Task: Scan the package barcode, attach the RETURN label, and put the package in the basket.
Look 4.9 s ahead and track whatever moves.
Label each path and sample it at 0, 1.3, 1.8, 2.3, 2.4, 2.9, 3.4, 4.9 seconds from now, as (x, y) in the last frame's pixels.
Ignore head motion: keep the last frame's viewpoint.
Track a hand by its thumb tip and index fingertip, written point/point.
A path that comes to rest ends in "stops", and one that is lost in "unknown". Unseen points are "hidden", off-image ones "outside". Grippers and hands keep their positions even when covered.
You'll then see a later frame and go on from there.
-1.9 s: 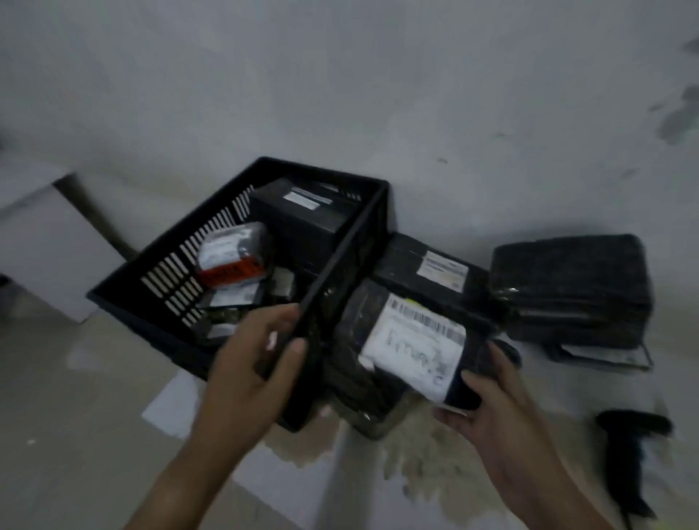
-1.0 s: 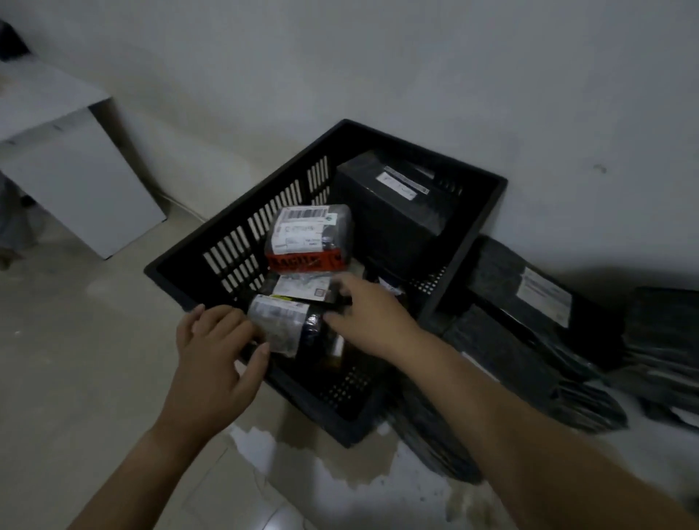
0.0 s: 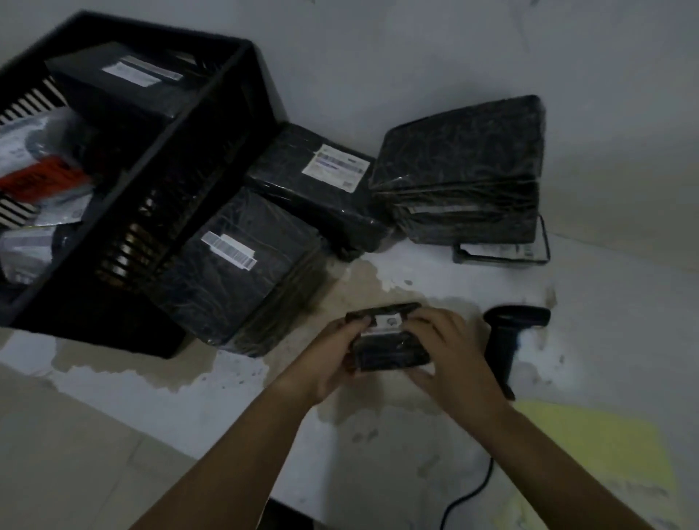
small black parcel marked B: (387, 338) (470, 385) (457, 369) (449, 348) (447, 346) (439, 338) (426, 355) (421, 384)
black handheld barcode scanner: (506, 339) (555, 403) (565, 409) (523, 439) (525, 441) (543, 456) (535, 376) (499, 343)
left hand: (367, 316)/(380, 320) (463, 395)/(464, 378) (430, 375)/(423, 353) (428, 366)/(419, 340) (427, 365)/(416, 338) (418, 357)/(406, 330) (406, 365)/(399, 346) (561, 522)/(542, 440)
right hand: (401, 371)/(402, 325) (498, 400)/(514, 391) (531, 419)/(531, 423) (492, 458)/(491, 454) (494, 459)/(492, 456) (517, 479)/(498, 470) (509, 398)/(519, 377) (625, 506)/(620, 482)

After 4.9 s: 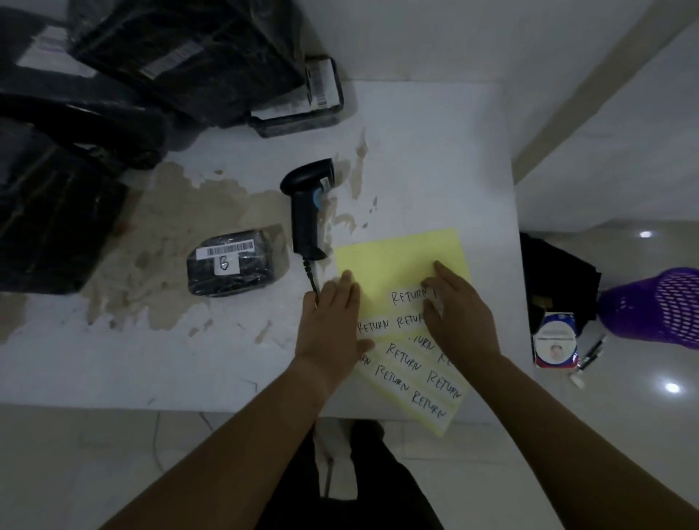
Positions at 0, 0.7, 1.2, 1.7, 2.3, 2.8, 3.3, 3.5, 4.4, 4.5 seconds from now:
small black parcel marked B: (230, 263) (230, 263) (230, 263) (230, 263) (230, 263) (228, 262) (237, 264) (224, 268) outside outside
white RETURN sticker: (408, 295) (408, 295) (408, 295) (420, 255) (208, 276) (219, 268) (229, 271) (212, 273) outside outside
left hand: (375, 335)/(354, 276) (374, 334)/(354, 273) (375, 335)/(355, 275) (367, 336)/(348, 272) (195, 272)/(195, 278) (208, 268)/(191, 256) (203, 263)/(212, 255) (168, 261)/(175, 244) outside outside
right hand: (427, 304)/(425, 288) (426, 298)/(431, 274) (430, 284)/(431, 283) (444, 258)/(447, 260) (218, 263)/(221, 265) (233, 261)/(239, 253) (245, 257)/(251, 249) (239, 258)/(253, 239) outside outside

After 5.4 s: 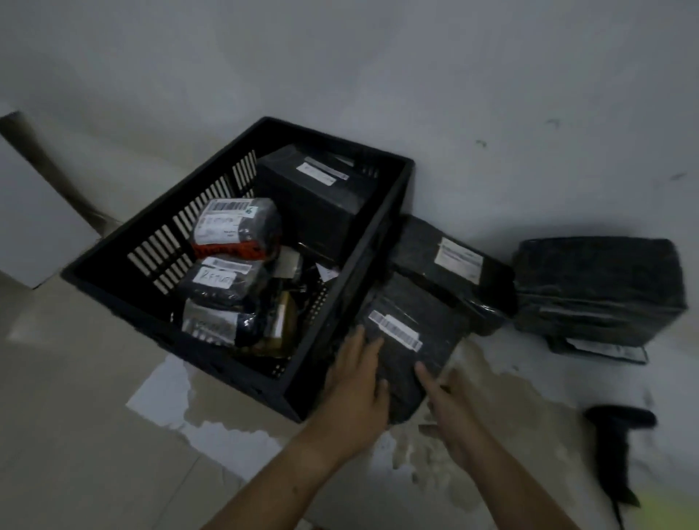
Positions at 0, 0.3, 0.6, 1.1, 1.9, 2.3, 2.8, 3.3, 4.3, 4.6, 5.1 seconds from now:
black handheld barcode scanner: (615, 443) (615, 443) (615, 443) (608, 434) outside outside outside outside outside outside outside
black wrapped box with narrow barcode: (402, 341) (427, 364) (520, 437) (537, 443) (532, 443) (535, 444) (533, 444) (532, 443) (521, 412) (521, 413) (540, 439)
left hand: (384, 375)/(382, 335) (400, 378)/(382, 352) (520, 455)/(481, 400) (542, 476)/(508, 422) (537, 486)/(502, 437) (538, 487)/(507, 434) (534, 487)/(506, 435) (533, 485)/(505, 436) (511, 466)/(482, 411) (513, 469)/(484, 412) (522, 498)/(486, 432)
right hand: (416, 362)/(430, 364) (460, 383)/(457, 370) (572, 444)/(562, 421) (593, 451)/(637, 449) outside outside outside outside outside outside outside

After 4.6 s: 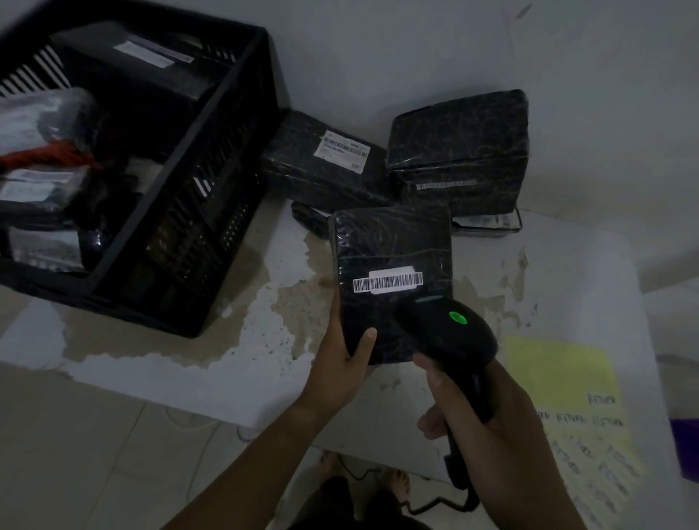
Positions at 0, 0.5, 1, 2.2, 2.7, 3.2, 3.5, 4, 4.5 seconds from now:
black handheld barcode scanner: (453, 353) (467, 398) (460, 411) (459, 397) (441, 365) (436, 368) (425, 370) (448, 374) (446, 372)
black wrapped box with narrow barcode: (392, 284) (406, 303) (401, 301) (397, 298) stops
left hand: (372, 328)/(349, 286) (380, 350)/(350, 303) (375, 346)/(347, 300) (374, 341)/(346, 294) (373, 342)/(346, 295) (374, 344)/(348, 296) (374, 340)/(347, 292) stops
right hand: (431, 362)/(426, 346) (429, 402)/(430, 411) (419, 416)/(416, 421) (421, 400)/(419, 420) (414, 367)/(410, 389) (410, 375)/(411, 396) (401, 385)/(401, 400) (416, 383)/(416, 394) (414, 378)/(413, 388)

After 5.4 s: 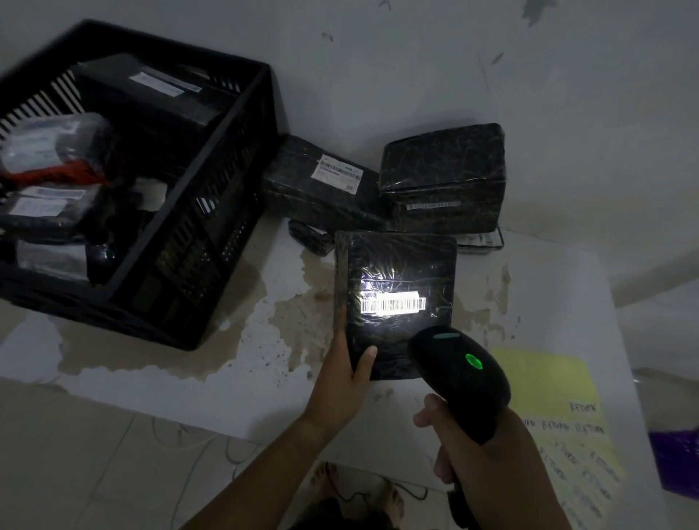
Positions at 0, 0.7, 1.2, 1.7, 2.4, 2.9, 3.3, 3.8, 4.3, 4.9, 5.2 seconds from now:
black handheld barcode scanner: (464, 388) (447, 367) (458, 364) (460, 366) (469, 380) (505, 340) (470, 361) (442, 379) (456, 367) (465, 373) (466, 379)
black wrapped box with narrow barcode: (395, 304) (397, 305) (399, 303) (402, 303) (400, 302) (417, 322) (404, 319) (410, 289) (406, 284) stops
left hand: (373, 343)/(348, 301) (375, 345)/(351, 302) (377, 342)/(351, 300) (379, 343)/(353, 301) (378, 341)/(355, 298) (375, 307)/(383, 279) (367, 316)/(352, 296) (383, 271)/(391, 234) (378, 262)/(389, 224) (376, 258)/(386, 220) (375, 259)/(385, 219)
right hand: (427, 397)/(422, 416) (418, 372)/(420, 386) (431, 369)/(424, 386) (432, 372)/(426, 393) (436, 395)/(434, 416) (478, 355)/(484, 362) (448, 369)/(447, 388) (424, 391)/(426, 397) (441, 384)/(443, 393) (445, 393)/(445, 404) (445, 402)/(442, 408)

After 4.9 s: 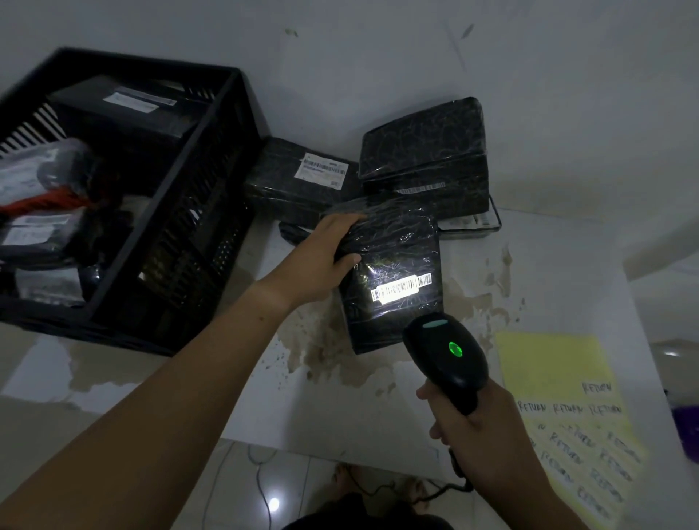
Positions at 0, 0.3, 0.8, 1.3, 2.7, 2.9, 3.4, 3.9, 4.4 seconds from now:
black handheld barcode scanner: (450, 364) (451, 371) (453, 379) (443, 369) (452, 346) (432, 343) (423, 335) (447, 336) (460, 336)
left hand: (357, 253)/(363, 214) (356, 254)/(363, 212) (355, 252)/(362, 211) (344, 238)/(365, 211) stops
right hand: (430, 386)/(432, 398) (430, 396)/(427, 402) (433, 406)/(436, 419) (421, 391)/(422, 392) (431, 367)/(441, 385) (414, 358)/(426, 373) (403, 349)/(424, 375) (426, 352)/(442, 380) (435, 348)/(442, 382)

